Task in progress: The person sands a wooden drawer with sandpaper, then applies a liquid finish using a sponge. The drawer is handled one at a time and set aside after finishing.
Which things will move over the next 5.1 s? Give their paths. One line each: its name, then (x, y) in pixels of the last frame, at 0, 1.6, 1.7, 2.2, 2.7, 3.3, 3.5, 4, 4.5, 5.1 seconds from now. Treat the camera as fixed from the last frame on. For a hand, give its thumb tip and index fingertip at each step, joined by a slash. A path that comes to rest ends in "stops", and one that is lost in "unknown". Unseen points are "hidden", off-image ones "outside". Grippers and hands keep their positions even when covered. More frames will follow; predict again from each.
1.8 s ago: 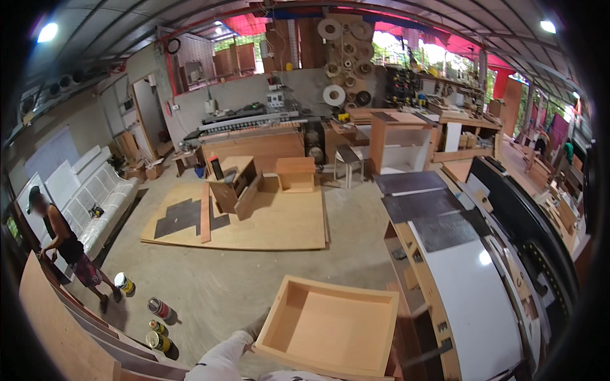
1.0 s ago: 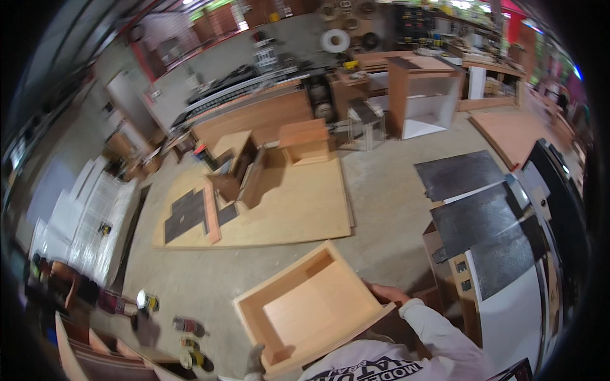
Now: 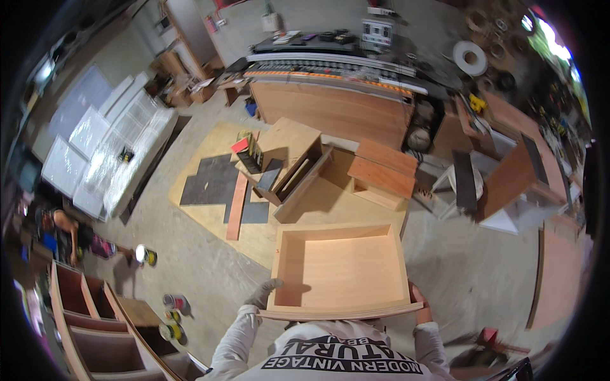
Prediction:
wooden drawer: (339, 272) (288, 105) (284, 105) (279, 121) (277, 115) stops
dark gray sandpaper block: (270, 174) (270, 174) (270, 174) (270, 174) (277, 186) (252, 168) (255, 135) (315, 126) (297, 121) (279, 102)
left hand: (281, 282)/(296, 279) (291, 147)/(298, 150) (293, 149)/(300, 154) (307, 152)/(305, 164) (267, 195)/(260, 208) (238, 172)/(239, 170) (235, 135)/(236, 134) (285, 116)/(272, 113) (280, 114)/(268, 113) (281, 113)/(269, 113)
right hand: (402, 279)/(395, 280) (291, 78)/(291, 83) (278, 82)/(278, 87) (258, 102)/(264, 104) (303, 137)/(294, 132) (259, 154)/(249, 145) (264, 142)/(252, 130) (314, 123)/(317, 122) (300, 124)/(295, 124) (280, 103)/(277, 104)

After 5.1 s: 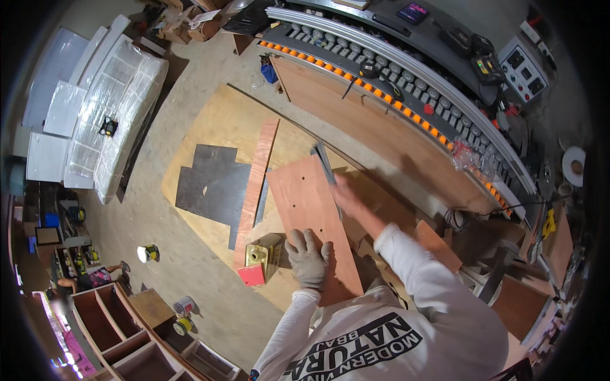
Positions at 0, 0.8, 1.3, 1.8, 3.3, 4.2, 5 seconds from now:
dark gray sandpaper block: (327, 171) (307, 154) (316, 152) (354, 139) (283, 200) (276, 201) (307, 288)
left hand: (329, 244)/(307, 232) (330, 243)/(309, 230) (330, 243)/(310, 231) (331, 243)/(311, 231) (290, 208)/(287, 201) (287, 210)/(292, 212) (317, 298)/(307, 286)
right hand: (329, 184)/(323, 176) (314, 152)/(306, 157) (321, 149)/(312, 151) (351, 135)/(347, 139) (313, 218)/(310, 198) (310, 216)/(306, 198) (313, 239)/(309, 221)

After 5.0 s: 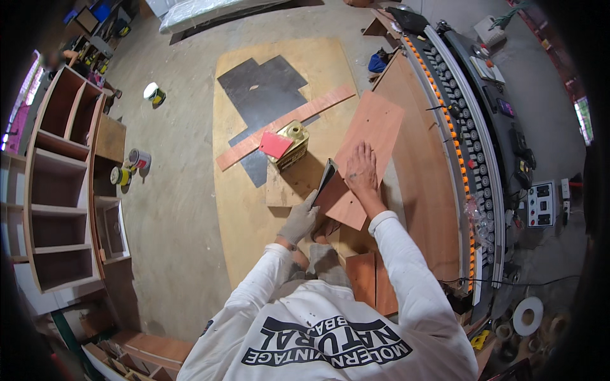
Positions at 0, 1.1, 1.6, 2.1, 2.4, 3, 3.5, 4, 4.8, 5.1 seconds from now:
dark gray sandpaper block: (322, 185) (342, 141) (309, 248) (321, 238) (345, 243) (319, 244) (303, 203) (347, 222) (346, 215) (301, 206)
left hand: (316, 206)/(316, 189) (335, 159)/(338, 147) (297, 263)/(304, 250) (317, 240)/(316, 233) (349, 206)/(368, 187) (344, 224)/(369, 217) (351, 211)/(370, 203) (346, 202)/(369, 203) (354, 207)/(372, 200) (357, 211)/(374, 204)
right hand: (350, 160)/(358, 145) (348, 166)/(355, 151) (355, 158)/(362, 146) (323, 248)/(322, 235) (350, 256)/(348, 244) (319, 245)/(332, 244) (302, 200)/(323, 210) (348, 206)/(360, 229) (354, 209)/(368, 221) (285, 203)/(299, 204)

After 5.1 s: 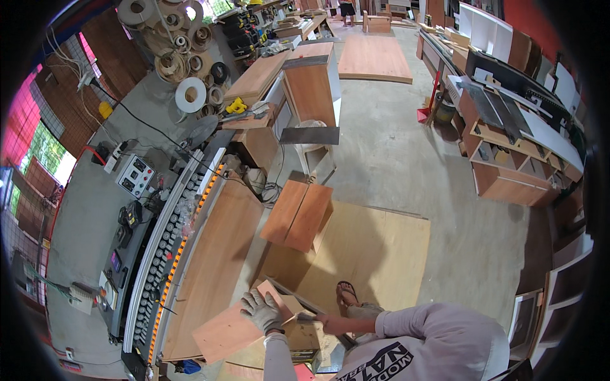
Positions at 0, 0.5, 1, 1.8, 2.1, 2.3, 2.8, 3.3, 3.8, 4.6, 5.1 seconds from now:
dark gray sandpaper block: (313, 319) (339, 275) (304, 299) (295, 316) (271, 334) (249, 348) (220, 360) (274, 335) (308, 343) (276, 319) (269, 274)
left hand: (268, 295)/(253, 291) (355, 313)/(348, 307) (318, 287)/(307, 291) (285, 321)/(290, 314) (265, 330)/(267, 329) (245, 345)/(249, 346) (218, 356)/(223, 356) (279, 332)/(272, 339) (312, 339)/(315, 341) (274, 323)/(272, 321) (262, 304)/(243, 315)
right hand: (324, 328)/(313, 321) (341, 275)/(339, 271) (322, 289)/(303, 294) (247, 305)/(230, 298) (254, 304)/(237, 298) (256, 309)/(239, 301) (256, 309)/(239, 301) (251, 314)/(235, 306) (246, 318)/(233, 309) (266, 303)/(263, 308) (264, 271)/(263, 268)

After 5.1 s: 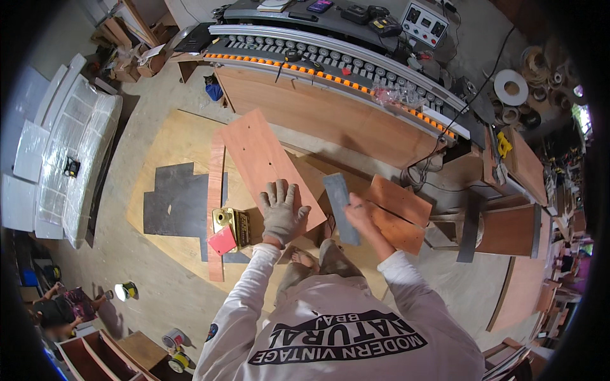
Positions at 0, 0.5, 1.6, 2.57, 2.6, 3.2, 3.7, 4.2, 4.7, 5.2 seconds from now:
dark gray sandpaper block: (341, 209) (314, 192) (256, 114) (239, 127) (239, 129) (243, 133) (270, 163) (279, 149) (270, 168) (308, 193)
left hand: (308, 208)/(292, 184) (286, 168)/(270, 155) (278, 170)/(258, 162) (277, 220)/(267, 224) (276, 220)/(266, 224) (276, 219)/(264, 223) (275, 217)/(263, 220) (274, 213)/(264, 213) (261, 232)/(279, 220) (258, 228)/(272, 224)
right hand: (346, 205)/(348, 202) (307, 186)/(313, 188) (254, 123)/(244, 118) (231, 142)/(224, 129) (228, 139)/(223, 125) (231, 142)/(230, 124) (263, 177)/(258, 157) (265, 155)/(265, 137) (256, 176)/(253, 158) (295, 207)/(296, 185)

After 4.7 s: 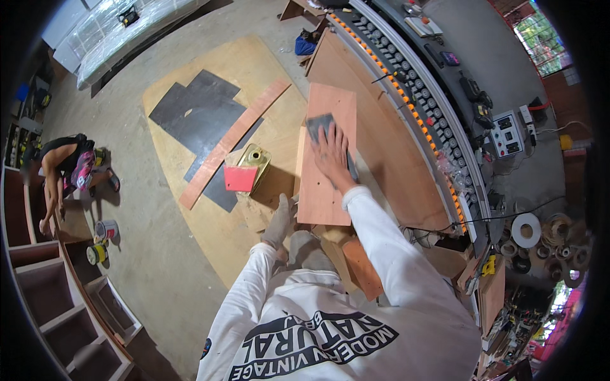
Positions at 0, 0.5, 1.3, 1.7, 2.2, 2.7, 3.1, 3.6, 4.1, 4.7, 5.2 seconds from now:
dark gray sandpaper block: (331, 148) (346, 192) (344, 140) (342, 106) (331, 240) (326, 213) (323, 191) (327, 105) (312, 127) (310, 162) (320, 145)
left hand: (280, 195)/(300, 196) (281, 189)/(290, 194) (312, 175)/(288, 160) (289, 177)/(267, 164) (310, 183)/(305, 162) (296, 229)/(292, 205) (304, 211)/(308, 200) (321, 163)/(320, 158) (316, 155)/(315, 154) (312, 157)/(312, 158) (304, 157)/(306, 160)
right hand: (315, 145)/(323, 128) (327, 195)/(342, 178) (337, 131)/(331, 129) (333, 105)/(335, 94) (330, 243)/(325, 233) (306, 221)/(312, 197) (298, 197)/(297, 176) (307, 101)/(311, 88) (296, 133)/(289, 119) (289, 172)/(286, 151) (303, 155)/(299, 137)

